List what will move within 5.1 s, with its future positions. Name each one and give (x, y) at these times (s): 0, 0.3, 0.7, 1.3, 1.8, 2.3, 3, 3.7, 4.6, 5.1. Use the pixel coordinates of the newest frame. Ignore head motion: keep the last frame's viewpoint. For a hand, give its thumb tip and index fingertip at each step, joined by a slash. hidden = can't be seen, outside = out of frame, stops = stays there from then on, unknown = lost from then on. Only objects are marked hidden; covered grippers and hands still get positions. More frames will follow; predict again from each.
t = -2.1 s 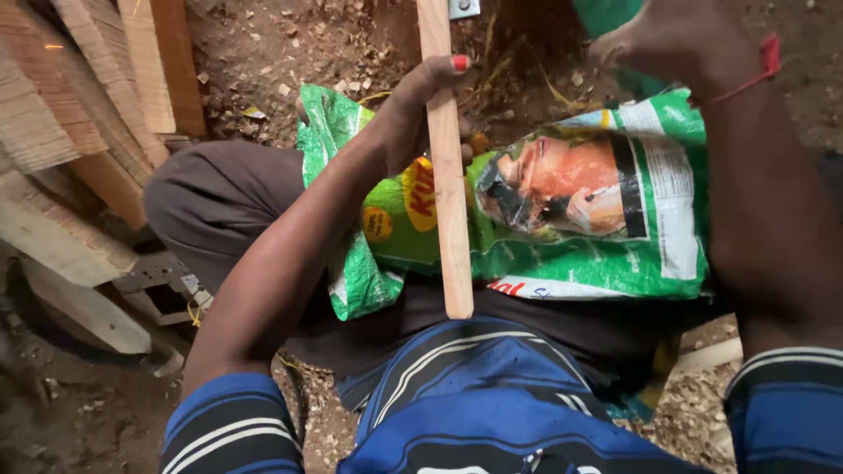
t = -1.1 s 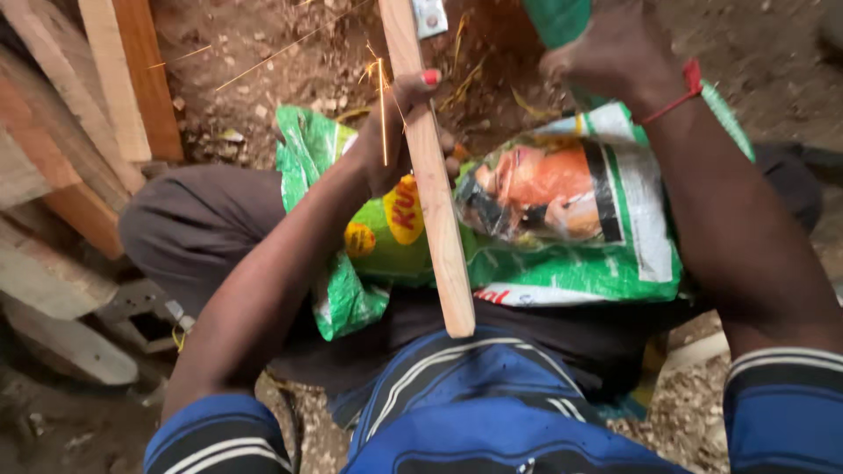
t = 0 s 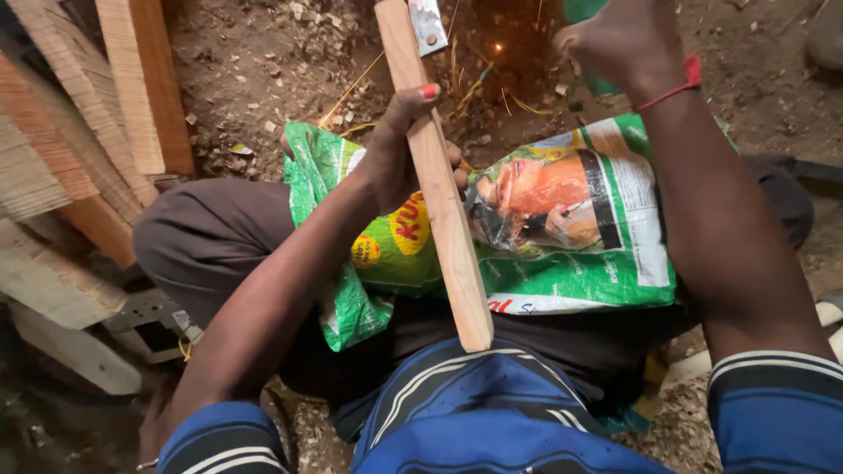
wooden board with curved metal blade: (431, 165) (430, 165) (435, 167) (416, 153) (416, 152) (417, 155) (435, 171) (447, 181) (433, 180) (435, 182)
green angle grinder: (582, 9) (586, 6) (599, 1) (545, 27) (538, 26) (541, 27) (554, 10) outside outside outside
left hand: (429, 95)/(445, 122) (429, 93)/(446, 123) (429, 95)/(445, 118) (427, 108)/(426, 108) (427, 107)/(430, 108) (427, 105)/(431, 107) (438, 107)/(445, 115) (439, 110)/(452, 133) (429, 111)/(444, 141) (428, 110)/(445, 141)
right hand: (570, 40)/(594, 41) (580, 33)/(605, 30) (592, 29)/(610, 26) (560, 78)/(562, 32) (557, 83)/(557, 28) (551, 88)/(558, 18) (545, 77)/(569, 1) (547, 69)/outside (535, 72)/outside (551, 47)/outside

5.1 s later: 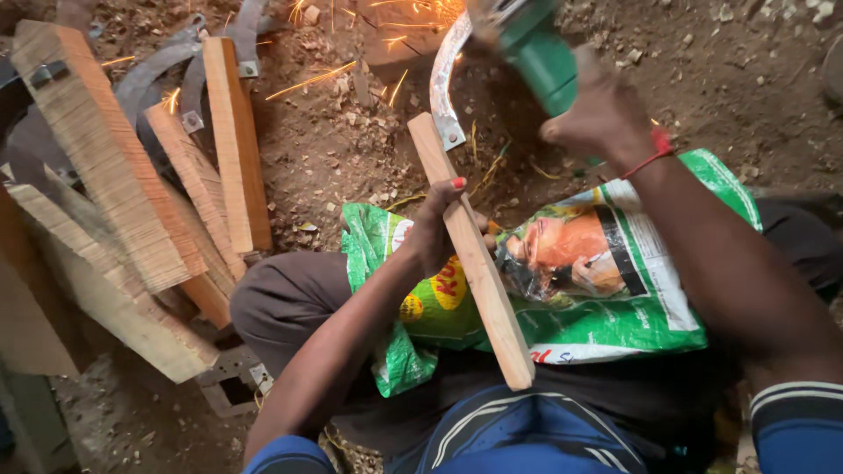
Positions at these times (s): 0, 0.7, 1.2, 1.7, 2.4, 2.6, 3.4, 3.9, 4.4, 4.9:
wooden board with curved metal blade: (468, 244) (409, 218) (303, 124) (362, 101) stops
green angle grinder: (540, 55) (642, 20) (678, 7) (571, 34) (533, 43) (527, 53) (535, 67) (550, 72) (550, 71) (525, 61)
left hand: (456, 186)/(475, 208) (405, 149)/(433, 165) (236, 123)/(242, 122) (304, 95)/(317, 100) (318, 85)/(329, 91) (318, 88)/(330, 96) (316, 93)/(326, 98) (330, 96)/(334, 100) (329, 94)/(335, 101) (325, 89)/(336, 96)
right hand: (557, 125)/(581, 66) (625, 59)/(633, 47) (646, 56)/(659, 18) (572, 86)/(586, 23) (542, 97)/(548, 30) (543, 99)/(543, 49) (550, 102)/(559, 55) (562, 117)/(578, 58) (567, 115)/(573, 54) (533, 107)/(550, 49)

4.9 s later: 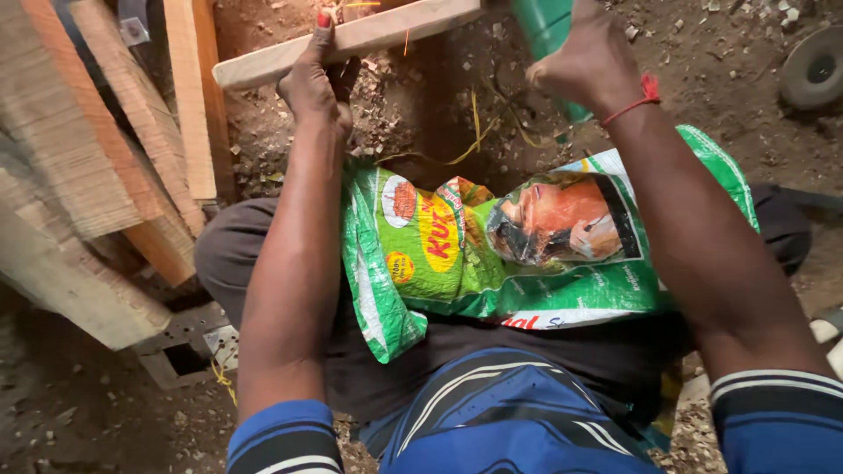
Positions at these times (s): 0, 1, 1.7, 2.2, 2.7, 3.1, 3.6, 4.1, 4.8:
wooden board with curved metal blade: (353, 38) (349, 36) (343, 32) (326, 36) (340, 26) (339, 25) (337, 29) (339, 28) (349, 10)
green angle grinder: (544, 18) (567, 21) (568, 33) (574, 47) (571, 30) (545, 28) (552, 33) (560, 27) outside
left hand: (320, 17)/(328, 29) (340, 24)/(337, 28) (346, 30)/(316, 29) (340, 26)/(298, 24) (342, 19)/(318, 22) (339, 19)/(321, 24) (340, 26)/(317, 25) (340, 26)/(305, 23) outside
right hand: (546, 69)/(570, 9) (570, 58)/(588, 28) (584, 67)/(601, 38) (585, 84)/(603, 58) (566, 68)/(591, 47) (552, 68)/(573, 45) (549, 73)/(575, 42) (553, 74)/(578, 48) (571, 71)/(589, 39)

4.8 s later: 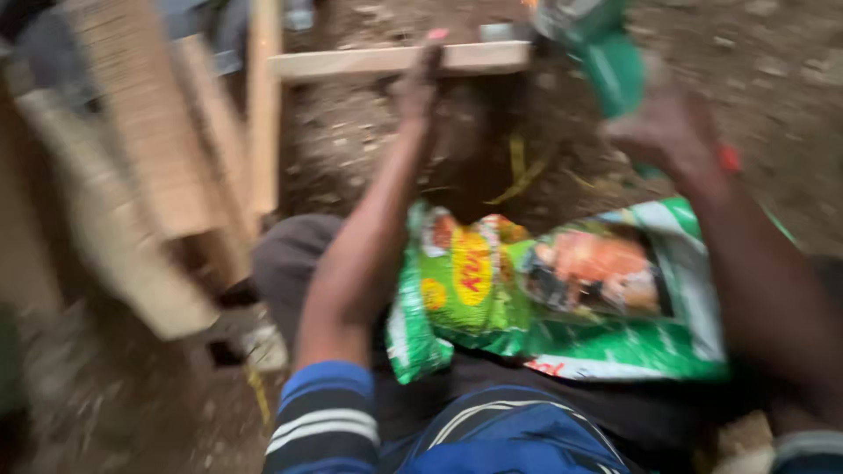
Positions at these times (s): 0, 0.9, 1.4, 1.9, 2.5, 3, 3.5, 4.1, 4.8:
wooden board with curved metal blade: (406, 61) (363, 60) (366, 68) (309, 62) (303, 44) (311, 52) (308, 48) (307, 46) (299, 45)
green angle grinder: (606, 61) (630, 38) (631, 27) (593, 88) (605, 61) (603, 63) (619, 62) (633, 56) (614, 93)
left hand: (440, 26)/(436, 17) (399, 39)/(388, 43) (393, 41)/(382, 38) (354, 49)/(356, 47) (335, 32)/(342, 33) (335, 30)/(340, 32) (336, 30)/(340, 39) (336, 26)/(341, 33) (327, 22)/(341, 12)
right hand: (613, 131)/(635, 102) (627, 99)/(651, 43) (624, 94)/(651, 61) (597, 164)/(618, 111) (612, 133)/(641, 83) (614, 128)/(639, 59) (620, 103)/(647, 82) (632, 97)/(653, 67) (627, 143)/(652, 96)

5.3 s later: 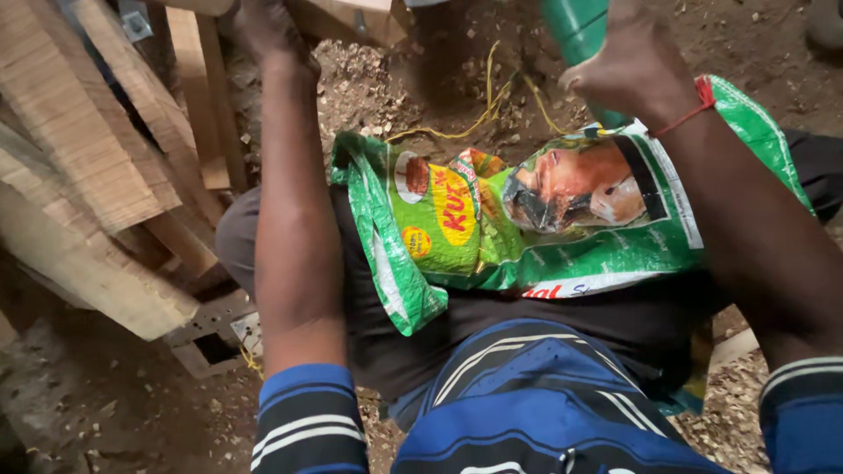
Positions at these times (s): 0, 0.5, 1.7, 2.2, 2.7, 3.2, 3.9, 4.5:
wooden board with curved metal blade: (244, 4) (342, 7) outside outside outside outside outside outside
green angle grinder: (574, 24) (568, 20) outside outside outside outside outside outside
right hand: (573, 76)/(593, 33) (556, 77)/outside (575, 38)/outside (572, 22)/outside (573, 23)/outside outside outside (561, 44)/outside

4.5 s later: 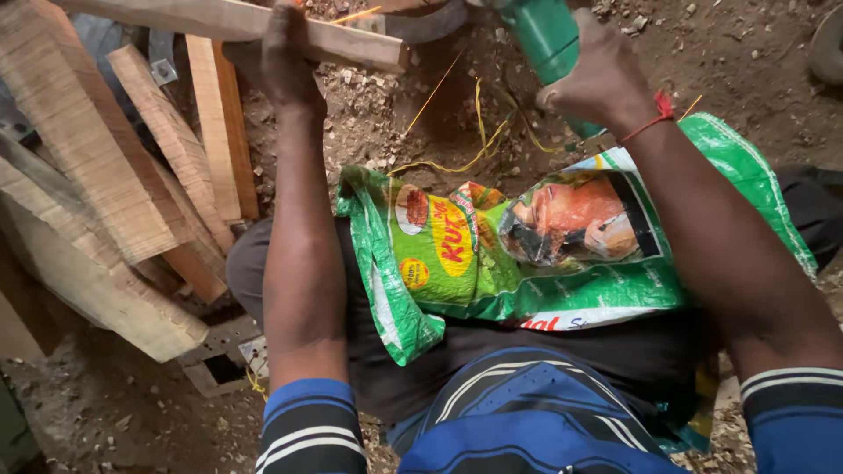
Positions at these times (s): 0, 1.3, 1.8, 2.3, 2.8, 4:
wooden board with curved metal blade: (237, 20) (246, 38) (239, 35) (236, 27) (227, 24) (224, 19)
green angle grinder: (543, 32) (502, 63) (544, 36) (569, 25) (535, 29) (576, 8)
left hand: (285, 8)/(249, 17) (268, 16)/(288, 21) (260, 9)/(277, 7) (262, 4)/(280, 10) (268, 6)/(272, 11) (272, 3)/(274, 15)
right hand: (553, 89)/(573, 38) (535, 126)/(546, 66) (553, 93)/(566, 27) (570, 67)/(592, 25) (564, 95)/(578, 31) (577, 47)/(607, 25)

